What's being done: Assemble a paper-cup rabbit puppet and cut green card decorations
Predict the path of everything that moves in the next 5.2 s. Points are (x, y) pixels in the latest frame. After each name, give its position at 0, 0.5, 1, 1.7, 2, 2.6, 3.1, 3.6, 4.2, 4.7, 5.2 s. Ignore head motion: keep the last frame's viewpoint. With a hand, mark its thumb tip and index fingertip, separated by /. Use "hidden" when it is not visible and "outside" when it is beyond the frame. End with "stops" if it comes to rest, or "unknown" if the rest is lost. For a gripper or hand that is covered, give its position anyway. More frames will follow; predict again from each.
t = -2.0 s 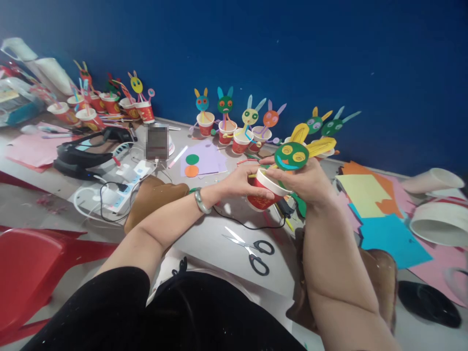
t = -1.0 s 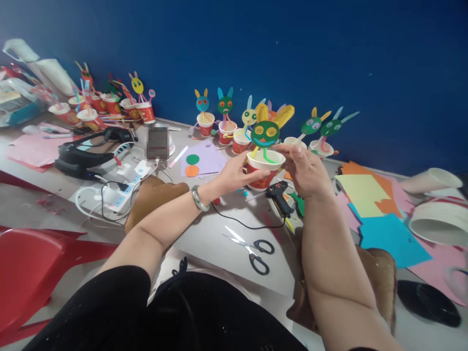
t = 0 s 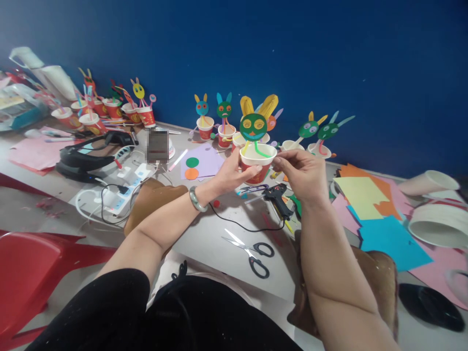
left hand: (264, 166)/(254, 150) (264, 163)/(255, 144) (263, 165)/(254, 143) (262, 162)/(258, 148) (257, 155)/(247, 157) (262, 157)/(252, 159) (259, 155)/(251, 156) (260, 153)/(251, 157) (262, 155)/(250, 161) (267, 168)/(257, 151) (265, 166)/(249, 145)
right hand: (268, 157)/(273, 159) (267, 157)/(274, 157) (268, 156)/(274, 156) (250, 175)/(258, 154) (248, 176)/(254, 152) (248, 174)/(256, 152) (248, 174)/(255, 153) (248, 175)/(253, 155) (262, 159)/(260, 160) (268, 155)/(271, 160) (267, 155)/(269, 159)

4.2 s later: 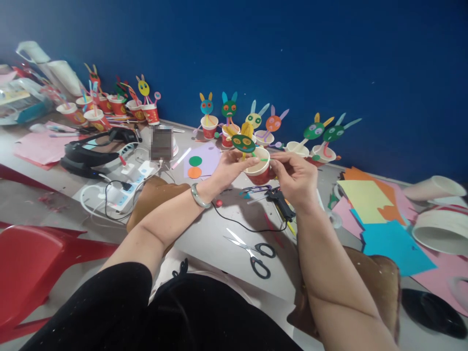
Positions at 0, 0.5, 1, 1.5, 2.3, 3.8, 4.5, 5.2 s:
red paper-cup rabbit puppet with green face and large yellow ears: (257, 161) (261, 157) (260, 156) (270, 152) (273, 151) (266, 152) stops
left hand: (267, 155)/(255, 161) (273, 168)/(262, 151) (270, 166)/(254, 144) (271, 165)/(255, 144) (255, 155)/(250, 156) (248, 156)/(241, 154) (246, 157)/(247, 154) (253, 152)/(248, 150)
right hand: (267, 159)/(265, 160) (274, 155)/(276, 160) (273, 156)/(274, 160) (279, 153)/(280, 158) (288, 149)/(289, 156) stops

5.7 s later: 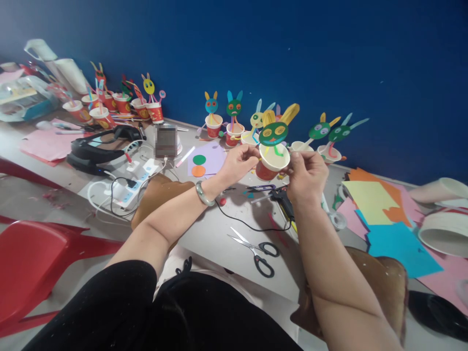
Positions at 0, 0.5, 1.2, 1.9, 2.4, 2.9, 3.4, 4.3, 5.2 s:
left hand: (256, 159)/(256, 156) (255, 154)/(258, 146) (253, 150)/(261, 155) (257, 157)/(257, 164) (258, 158)/(257, 166) (260, 158)/(257, 165) (260, 159)/(257, 165) (261, 157)/(256, 163) (258, 151)/(253, 158)

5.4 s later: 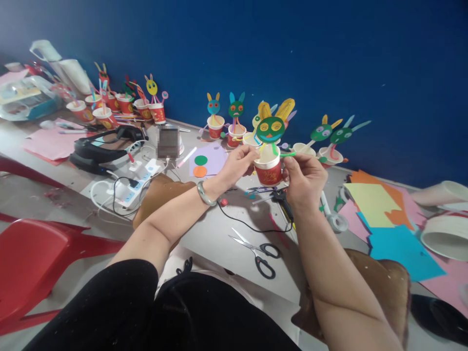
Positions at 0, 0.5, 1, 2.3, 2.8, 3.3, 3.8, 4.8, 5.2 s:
left hand: (259, 151)/(255, 158) (263, 155)/(256, 161) (264, 156)/(258, 163) stops

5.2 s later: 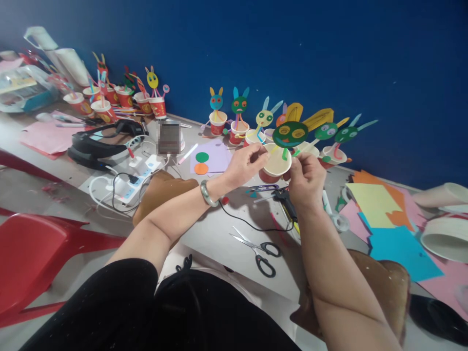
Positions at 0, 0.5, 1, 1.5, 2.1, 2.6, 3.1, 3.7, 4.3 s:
left hand: (272, 153)/(262, 160) (270, 152)/(263, 158) (272, 156)/(263, 161) (271, 156)/(262, 161) (271, 158)/(262, 163) (271, 158)/(263, 163) (268, 154)/(260, 159) (268, 152)/(260, 158) (259, 151)/(264, 153)
right hand: (289, 154)/(288, 162) (289, 153)/(288, 160) (288, 153)/(288, 161) (292, 152)/(292, 159) (291, 153)/(289, 160) (291, 152)/(290, 160) (291, 154)/(291, 155) (300, 151)/(299, 156) (297, 153)/(299, 156)

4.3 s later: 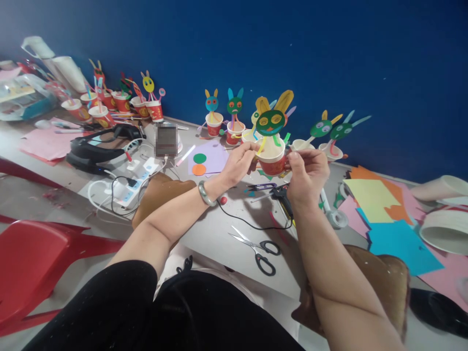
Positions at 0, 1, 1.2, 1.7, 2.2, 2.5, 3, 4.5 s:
red paper-cup rabbit puppet with green face and large yellow ears: (271, 149) (274, 148) (275, 149) (281, 148) (281, 148) (281, 149) (280, 148) (275, 154)
left hand: (254, 150)/(259, 152) (260, 160)/(256, 147) (264, 162)/(256, 150) (265, 160)/(266, 157) (263, 156)/(266, 155) (264, 156)/(267, 156) (260, 159)/(267, 155) (274, 161)/(261, 163)
right hand: (291, 151)/(294, 154) (266, 162)/(271, 168) (269, 162)/(274, 168) (273, 161)/(278, 165) (274, 160)/(280, 165) (274, 161)/(281, 166) (275, 160)/(282, 166) (273, 164)/(284, 167)

